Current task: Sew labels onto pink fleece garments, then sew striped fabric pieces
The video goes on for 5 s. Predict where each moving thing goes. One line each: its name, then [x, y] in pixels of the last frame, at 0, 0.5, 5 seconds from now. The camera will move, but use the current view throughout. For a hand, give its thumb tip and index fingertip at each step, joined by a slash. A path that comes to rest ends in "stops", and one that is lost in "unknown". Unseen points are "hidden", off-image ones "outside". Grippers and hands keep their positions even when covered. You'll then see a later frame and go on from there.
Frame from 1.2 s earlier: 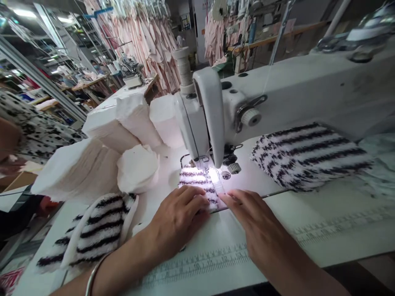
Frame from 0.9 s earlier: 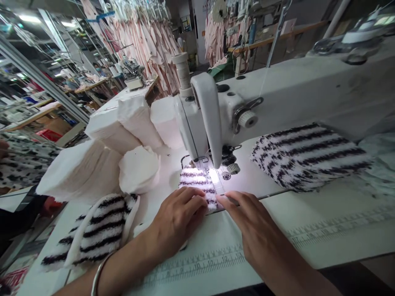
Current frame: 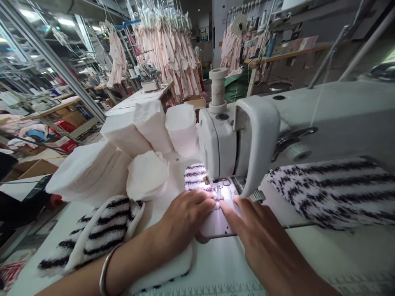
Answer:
black-and-white striped fleece piece: [199, 183] [194, 173] hidden
left hand: [212, 209]/[216, 210] [200, 200]/[205, 198] [175, 177]/[175, 174]
right hand: [245, 221]/[219, 204] [260, 240]/[225, 216] outside

